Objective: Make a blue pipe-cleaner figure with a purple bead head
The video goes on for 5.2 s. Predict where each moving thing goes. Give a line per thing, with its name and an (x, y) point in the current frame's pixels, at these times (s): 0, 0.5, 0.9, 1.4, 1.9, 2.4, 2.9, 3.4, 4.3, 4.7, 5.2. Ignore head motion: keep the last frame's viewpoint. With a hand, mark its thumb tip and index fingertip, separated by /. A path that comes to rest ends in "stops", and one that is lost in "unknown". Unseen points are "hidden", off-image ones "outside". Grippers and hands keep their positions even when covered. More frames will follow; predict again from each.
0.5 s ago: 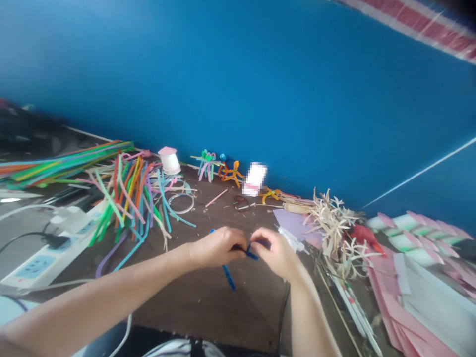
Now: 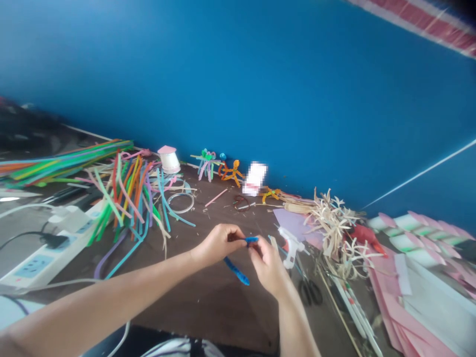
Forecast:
blue pipe-cleaner figure: (242, 241) (241, 243) (242, 243) (241, 237) (241, 251) (238, 238) (238, 246) (239, 240) (238, 238) (238, 243) (241, 251)
left hand: (246, 242)/(244, 245) (244, 246)/(247, 241) (248, 238)/(244, 249) (243, 236)/(242, 239) (241, 252)/(242, 254) (239, 236)/(239, 238) (238, 244)/(234, 248) (243, 240)/(242, 242) (239, 236)/(239, 238) (237, 237)/(235, 244) (241, 249)/(242, 253)
right hand: (252, 248)/(249, 250) (253, 239)/(253, 252) (254, 238)/(253, 250) (251, 253)/(245, 250) (252, 243)/(250, 246) (243, 248)/(239, 257) (247, 247)/(243, 249) (246, 243)/(244, 252) (246, 252)/(238, 250) (246, 252)/(240, 251) (249, 241)/(250, 241)

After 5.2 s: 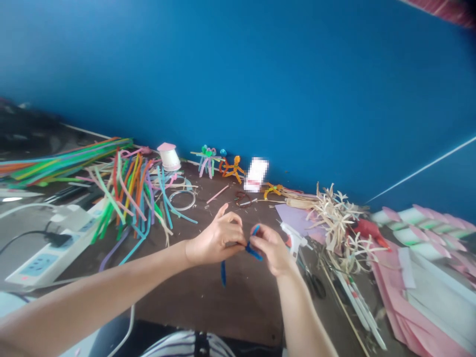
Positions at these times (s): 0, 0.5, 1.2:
blue pipe-cleaner figure: (244, 247) (241, 232) (243, 240)
left hand: (243, 245)/(245, 249) (243, 230)/(245, 230) (242, 236)/(250, 232)
right hand: (251, 237)/(253, 237) (247, 237)/(247, 247) (252, 235)/(245, 243)

